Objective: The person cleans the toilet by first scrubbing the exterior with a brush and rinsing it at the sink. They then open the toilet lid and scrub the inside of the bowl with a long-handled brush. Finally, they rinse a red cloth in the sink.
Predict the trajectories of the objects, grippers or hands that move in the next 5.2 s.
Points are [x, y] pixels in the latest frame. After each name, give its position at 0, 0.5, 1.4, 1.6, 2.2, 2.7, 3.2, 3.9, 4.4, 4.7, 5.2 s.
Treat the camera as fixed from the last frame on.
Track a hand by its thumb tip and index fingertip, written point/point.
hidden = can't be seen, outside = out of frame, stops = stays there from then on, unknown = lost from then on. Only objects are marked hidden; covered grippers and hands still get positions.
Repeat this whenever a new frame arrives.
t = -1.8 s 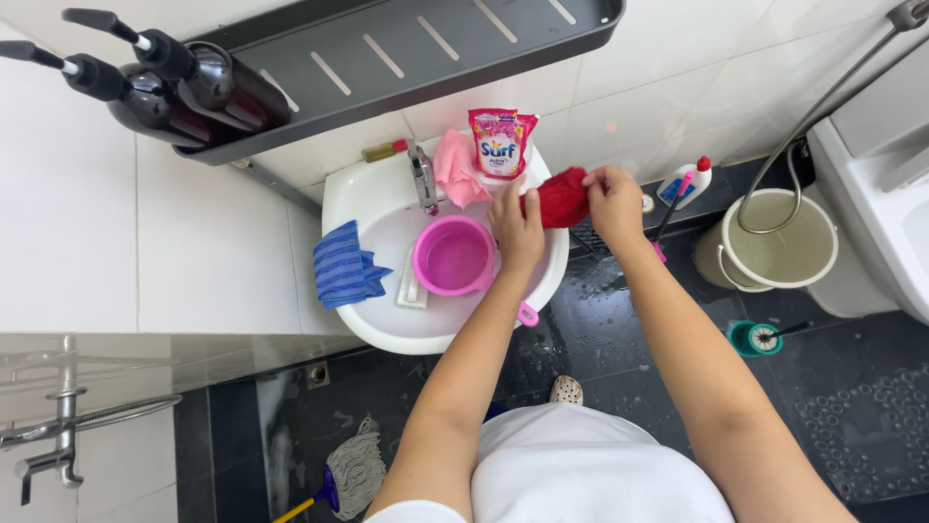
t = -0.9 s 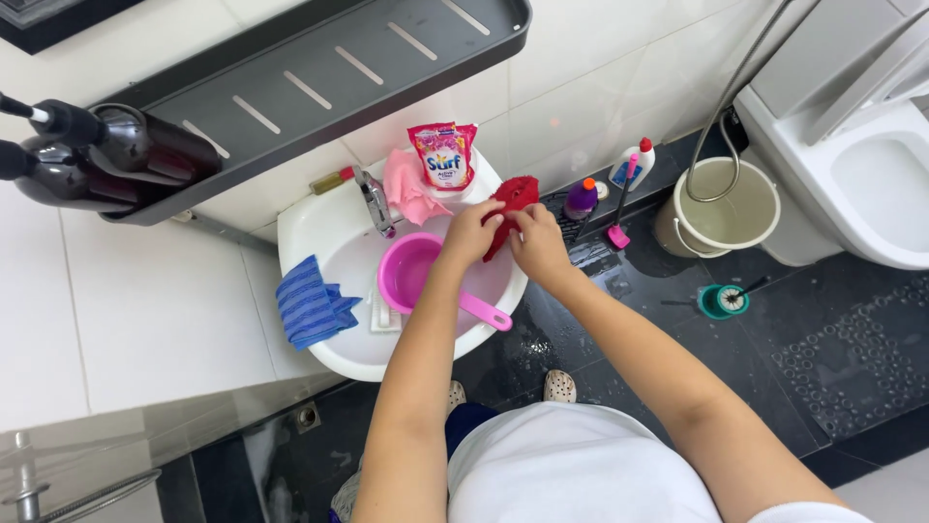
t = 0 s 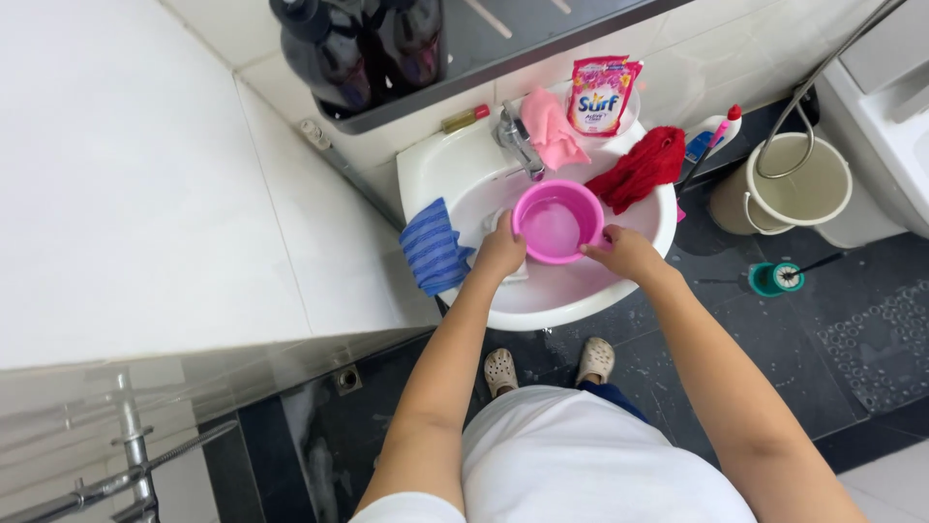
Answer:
pink plastic water dipper: [557, 222] [565, 231] [552, 244] [557, 247] [574, 234] [560, 237] [551, 241] [548, 210] [565, 209] [557, 213] [558, 220]
white scrub brush: [496, 235] [504, 237] [498, 268] [498, 268] [515, 257] [513, 279] [501, 284] [499, 218] [511, 213] [506, 211] [526, 215]
chrome faucet lever: [512, 123] [512, 123] [512, 123] [512, 123] [512, 123] [512, 123] [512, 123] [512, 123] [531, 117] stops
left hand: [522, 235]/[507, 209] [510, 241]/[498, 217] [517, 259]/[510, 247] [519, 259]/[520, 250] [530, 247]/[532, 232] [509, 247]/[509, 232] [495, 234]/[498, 221] [522, 230]/[511, 210] [536, 226]/[515, 208] [516, 224]/[508, 203] [511, 229]/[506, 208]
right hand: [582, 251]/[606, 235] [557, 249]/[555, 245] [586, 249]/[597, 232] [593, 276]/[584, 272] [583, 287]/[589, 262] [599, 304]/[592, 262] [576, 282]/[585, 254] [586, 195]/[593, 194] [539, 138]/[526, 135] [561, 141]/[547, 129] [549, 202]/[546, 201]

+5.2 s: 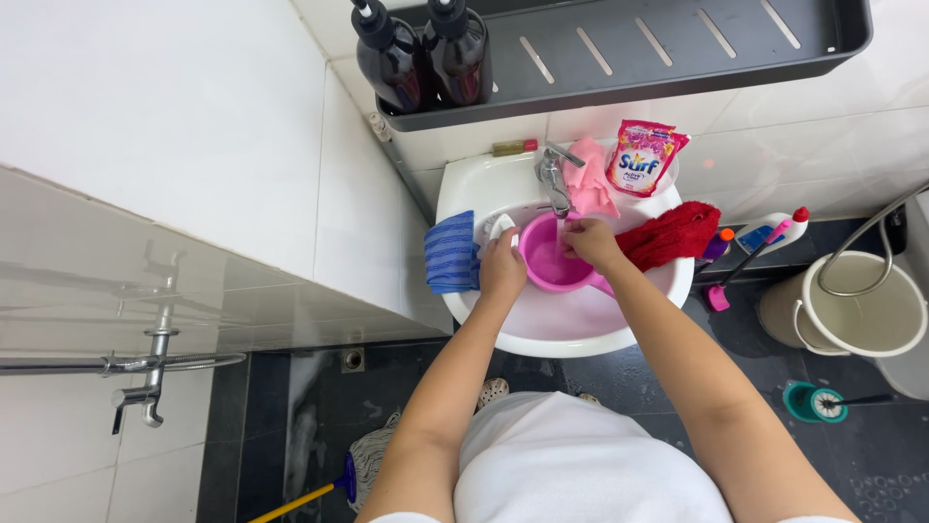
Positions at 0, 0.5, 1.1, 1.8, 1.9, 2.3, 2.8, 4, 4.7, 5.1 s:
white scrub brush: [502, 234] [509, 271] [503, 288] [503, 288] [503, 288] [503, 288] [479, 275] [468, 257] stops
chrome faucet lever: [562, 153] [562, 153] [562, 153] [551, 156] [549, 155] [529, 159] stops
left hand: [516, 249]/[516, 228] [501, 259]/[497, 236] [556, 225]/[559, 224] [537, 230]/[542, 223] [532, 235]/[538, 225] [506, 257]/[500, 242] [510, 264]/[497, 244] [515, 259]/[515, 242] stops
right hand: [563, 234]/[561, 232] [550, 231]/[541, 228] [584, 211]/[582, 200] [565, 203]/[561, 171] [562, 203]/[560, 171] [572, 251]/[565, 239] [546, 287]/[546, 282] [584, 271]/[573, 249] [579, 277]/[565, 255] [578, 278]/[564, 255]

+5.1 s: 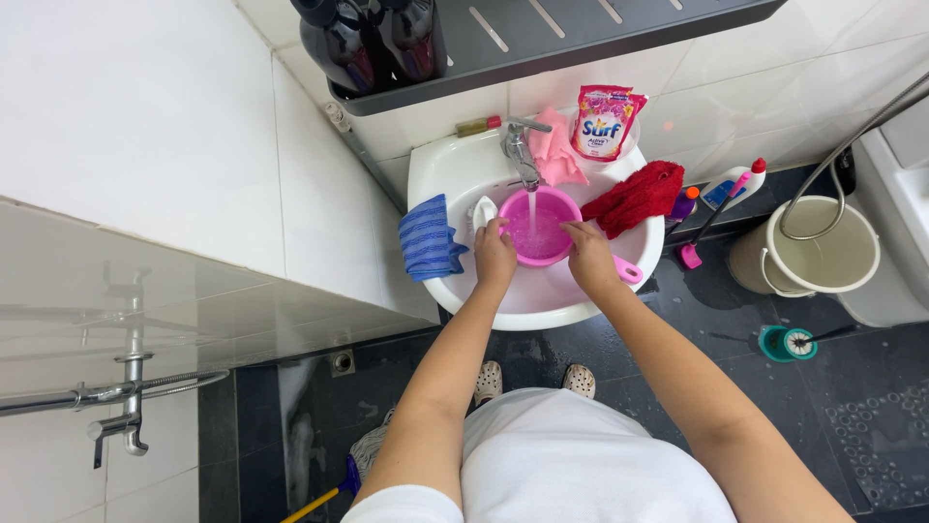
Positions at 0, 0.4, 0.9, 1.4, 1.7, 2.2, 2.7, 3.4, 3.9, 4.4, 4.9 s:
white scrub brush: [483, 216] [481, 216] [478, 216] [474, 211] [469, 207] [464, 174] [461, 159] [469, 172] [459, 191] [423, 194] [391, 189]
left hand: [507, 234]/[507, 220] [506, 236]/[507, 222] [505, 236]/[507, 225] [504, 235]/[506, 222] [504, 232]/[507, 222] [506, 213]/[517, 194] [506, 217]/[517, 195] [504, 223]/[514, 199] [496, 229]/[507, 205] [492, 226]/[505, 204] [488, 224]/[501, 204]
right hand: [575, 245]/[561, 224] [574, 245]/[559, 224] [572, 245]/[556, 224] [569, 242]/[556, 222] [571, 239]/[557, 220] [565, 182]/[563, 173] [558, 168]/[547, 135] [568, 203]/[569, 186] [571, 217]/[571, 204] stops

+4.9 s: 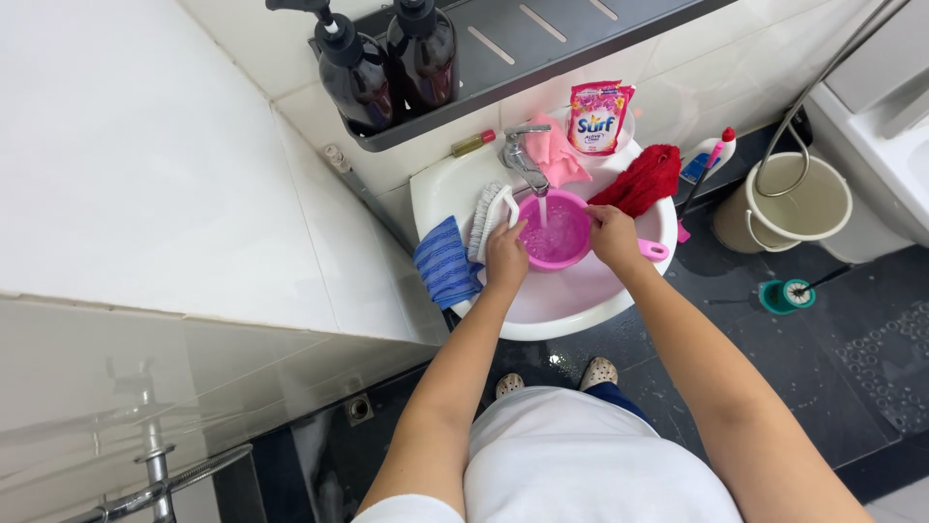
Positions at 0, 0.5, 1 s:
pink plastic water dipper: [555, 230] [560, 229] [590, 229]
white scrub brush: [492, 218] [493, 211] [520, 211]
chrome faucet lever: [527, 129] [527, 129] [560, 134]
left hand: [517, 241]/[526, 220] [522, 233]/[528, 210] [552, 232]/[561, 201]
right hand: [594, 217]/[585, 207] [582, 180]/[576, 175] [588, 147]/[580, 122]

